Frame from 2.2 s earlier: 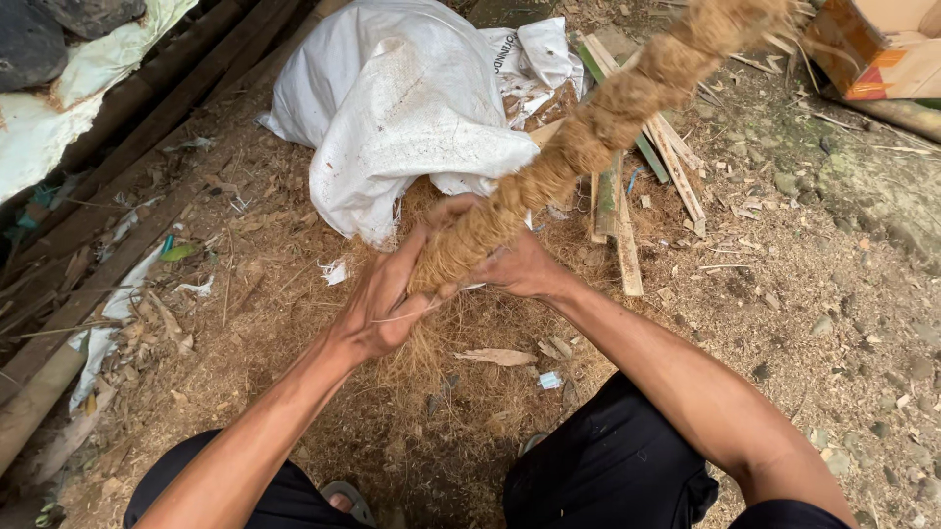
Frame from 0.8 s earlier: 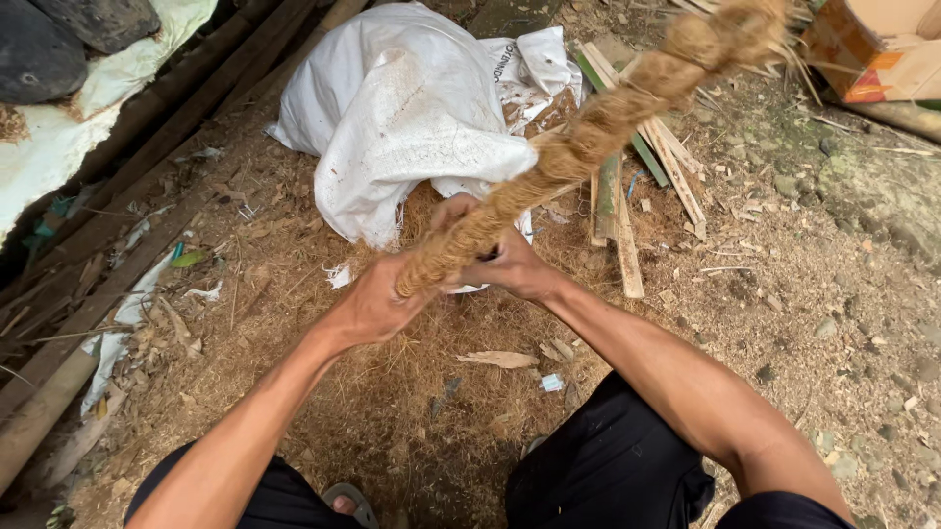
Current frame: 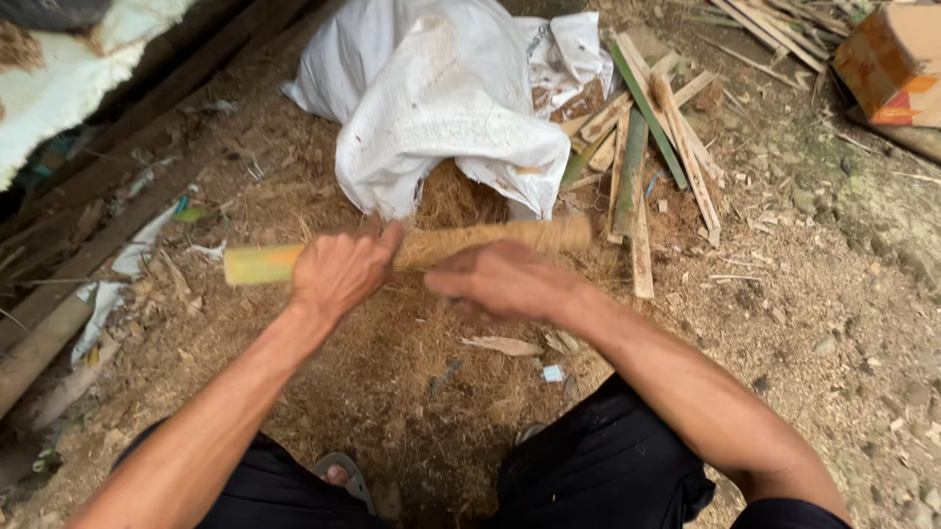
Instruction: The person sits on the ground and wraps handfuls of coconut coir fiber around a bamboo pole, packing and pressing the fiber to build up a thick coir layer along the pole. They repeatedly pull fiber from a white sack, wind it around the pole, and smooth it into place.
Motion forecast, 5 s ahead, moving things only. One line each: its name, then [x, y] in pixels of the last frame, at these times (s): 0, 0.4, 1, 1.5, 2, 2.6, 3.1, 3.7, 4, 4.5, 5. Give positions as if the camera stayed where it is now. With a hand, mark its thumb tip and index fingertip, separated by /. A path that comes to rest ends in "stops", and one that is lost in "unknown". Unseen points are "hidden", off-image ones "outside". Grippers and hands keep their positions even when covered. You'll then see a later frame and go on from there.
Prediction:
coir-wrapped bamboo pole: [419, 248] [432, 310] [399, 233] [443, 305] [449, 196] [439, 304] [448, 304] [462, 301] [508, 182] [487, 213] [468, 338]
dark thread spool with teal core: [494, 239] [477, 258] [496, 242] [512, 229] hidden hidden [519, 240] [512, 248] [489, 236] [499, 244] [510, 253]
left hand: [374, 238]/[376, 233] [416, 260]/[393, 259] [380, 210]/[360, 223] [437, 268]/[407, 250] [387, 227]/[373, 200] [396, 289]/[422, 271] [400, 278]/[438, 266] [384, 283]/[413, 249] [415, 276]/[408, 236] [429, 289]/[431, 245] [436, 347]/[427, 317]
right hand: [444, 291]/[455, 304] [448, 286]/[473, 280] [435, 346]/[456, 346] [477, 229]/[503, 244] [438, 264]/[445, 271] [467, 270]/[496, 282] [490, 261]/[501, 272] [489, 262]/[507, 279] [462, 248]/[466, 260] [455, 288]/[462, 284] [486, 265]/[496, 267]

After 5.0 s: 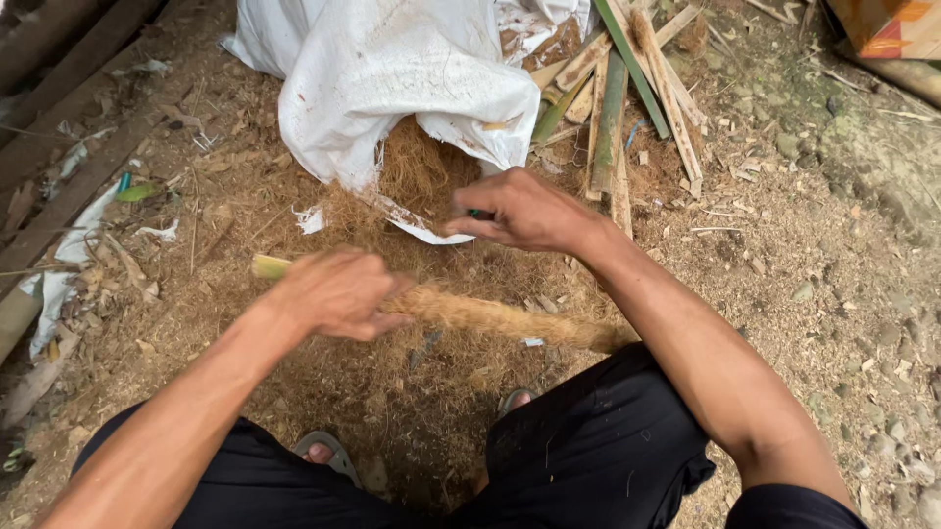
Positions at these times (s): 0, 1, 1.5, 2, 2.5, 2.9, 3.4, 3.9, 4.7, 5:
coir-wrapped bamboo pole: [441, 307] [503, 357] [317, 34] [430, 224] [409, 330] [435, 152] [177, 83] [286, 100] [425, 169] [427, 276]
dark thread spool with teal core: [479, 215] hidden hidden hidden [312, 292] [325, 245] [342, 182] [303, 281] [323, 289] [341, 293]
left hand: [407, 319]/[397, 287] [379, 367]/[361, 353] [319, 185]/[305, 164] [330, 301]/[310, 293] [321, 366]/[316, 311] [296, 306]/[279, 234] [241, 233]/[216, 175] [281, 236]/[255, 181] [331, 290]/[339, 294] [327, 317]/[323, 313]
right hand: [453, 230]/[465, 230] [386, 245]/[397, 224] [362, 202]/[360, 188] [300, 290]/[300, 284] [315, 330]/[320, 312] [314, 266]/[304, 240] [304, 208]/[329, 205] [302, 290]/[304, 295] [338, 306]/[316, 303] [359, 317]/[343, 320]

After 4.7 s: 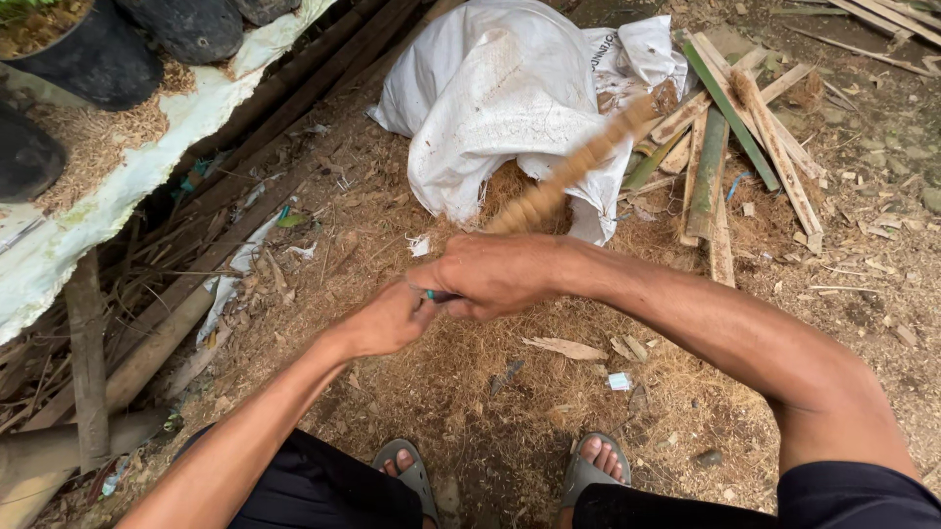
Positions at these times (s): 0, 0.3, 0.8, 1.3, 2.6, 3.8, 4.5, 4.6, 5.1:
coir-wrapped bamboo pole: [529, 209] [521, 303] [563, 354] [412, 166] [451, 98] [459, 131] [415, 127] [419, 124] [379, 121]
dark thread spool with teal core: [440, 295] [451, 303] [469, 282] [452, 246] [495, 184] [517, 213] [496, 225] [489, 233] [514, 211]
left hand: [441, 304]/[446, 309] [433, 329]/[430, 325] [426, 335]/[443, 315] [401, 249]/[428, 232] [464, 219]/[447, 145] [470, 214]/[453, 156] [419, 179]/[438, 154] [422, 183]/[437, 152] [419, 176]/[394, 145]
right hand: [449, 311]/[432, 307] [463, 325]/[450, 326] [452, 320]/[461, 310] [425, 266]/[438, 258] [460, 195]/[476, 193] [482, 216]/[502, 212] [465, 227]/[459, 231] [465, 231]/[460, 236] [484, 204]/[480, 188]

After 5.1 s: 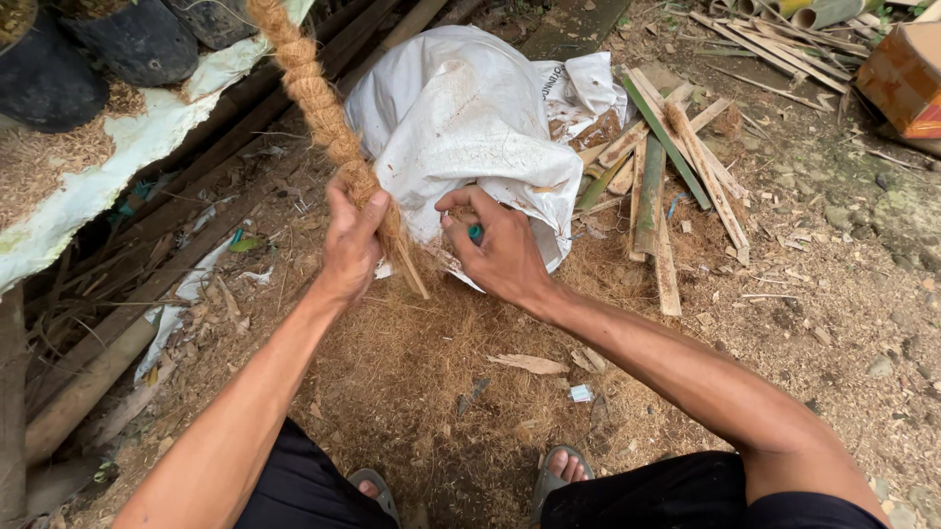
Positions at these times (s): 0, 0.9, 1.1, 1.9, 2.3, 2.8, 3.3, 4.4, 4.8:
coir-wrapped bamboo pole: [341, 147] [387, 156] [412, 162] [527, 150] [595, 121] [649, 89] [630, 154] [576, 162] [588, 154]
dark thread spool with teal core: [475, 232] [473, 236] [473, 240] [544, 196] [627, 148] [637, 197] [642, 209] [603, 192] [626, 178]
handful of coir fiber: hidden hidden hidden hidden hidden hidden [461, 218] [463, 278] [527, 308]
left hand: [382, 201]/[356, 169] [430, 223]/[393, 171] [448, 245]/[416, 180] [460, 152]/[469, 143] [426, 220]/[434, 222] [496, 216]/[500, 199] [458, 243]/[469, 225] [444, 287]/[453, 255] [524, 320]/[516, 287]
right hand: [447, 226]/[442, 211] [434, 254]/[439, 224] [439, 263]/[446, 224] [509, 193]/[509, 175] [582, 143]/[596, 150] [593, 190]/[614, 210] [602, 197]/[610, 204] [563, 185]/[576, 175] [582, 169]/[595, 180]

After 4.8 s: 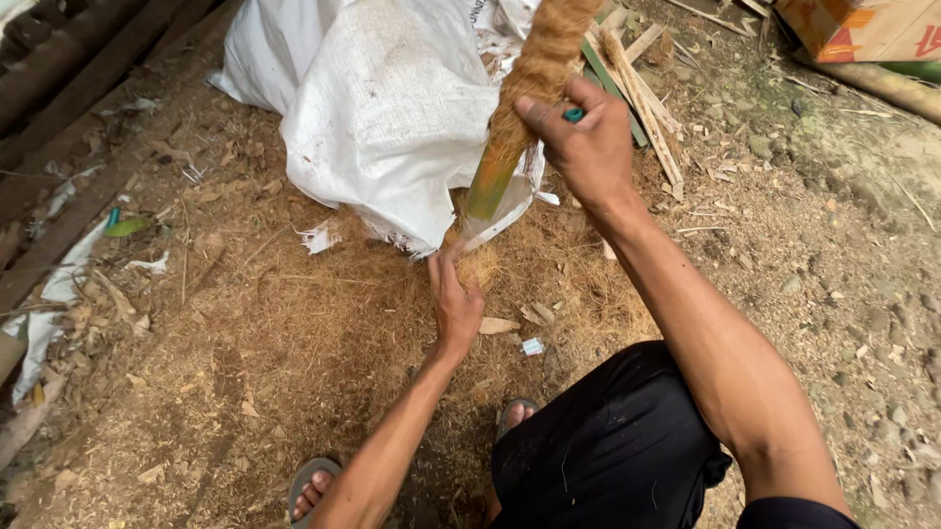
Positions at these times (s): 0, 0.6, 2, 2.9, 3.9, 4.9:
coir-wrapped bamboo pole: [529, 88] [574, 83] [561, 82] [526, 127] [524, 110] [541, 93]
dark thread spool with teal core: [572, 115] [601, 125] [589, 129] [561, 153] [560, 145] [565, 152]
handful of coir fiber: [473, 262] [456, 198] [345, 220] [369, 283] [387, 250] [371, 301]
left hand: [472, 274]/[460, 241] [447, 213]/[449, 181] [359, 203]/[329, 175] [352, 297]/[325, 253] [367, 263]/[369, 226] [348, 314]/[370, 258]
right hand: [524, 106]/[539, 119] [555, 113]/[563, 105] [539, 116]/[548, 126] [513, 141]/[530, 148] [515, 135]/[530, 153] [513, 143]/[532, 161]

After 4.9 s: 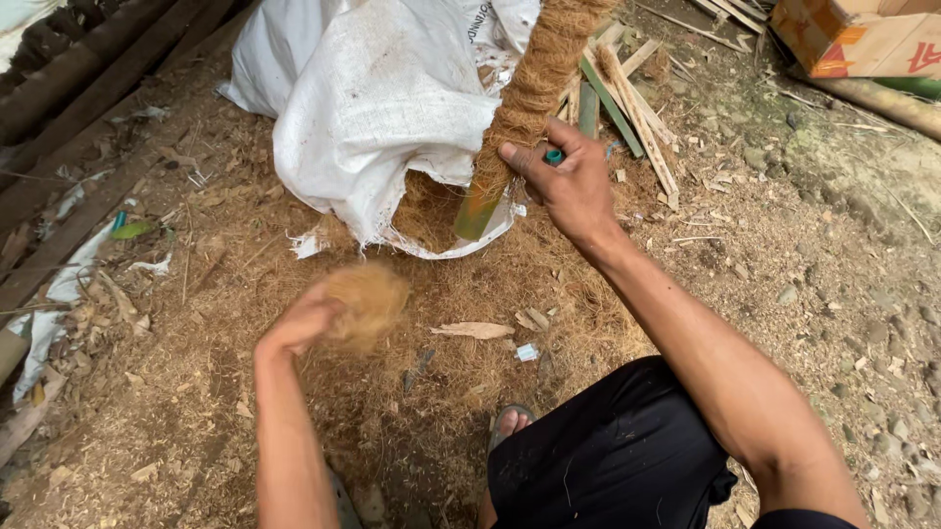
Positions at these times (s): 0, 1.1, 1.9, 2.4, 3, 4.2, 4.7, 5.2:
coir-wrapped bamboo pole: [529, 100] [518, 91] [554, 100] [545, 103] [535, 106] [310, 78] [379, 311] [439, 234]
dark thread spool with teal core: [553, 156] [524, 180] [528, 186] [517, 191] [507, 199] hidden [329, 229] hidden
handful of coir fiber: [368, 301] [465, 215] [437, 182] [445, 207] [457, 226] [26, 179] [141, 257] [67, 296]
left hand: [345, 314]/[368, 259] [491, 234]/[463, 191] [478, 221]/[456, 167] [466, 228]/[432, 156] [453, 251]/[432, 183] [193, 127]/[182, 112] [287, 266]/[261, 274] [236, 257]/[226, 260]
right hand: [503, 147]/[522, 165] [489, 174]/[506, 190] [499, 180]/[517, 174] [480, 181]/[501, 188] [470, 191]/[500, 202] [277, 250]/[307, 241] [320, 265]/[348, 244] [331, 301]/[348, 283]

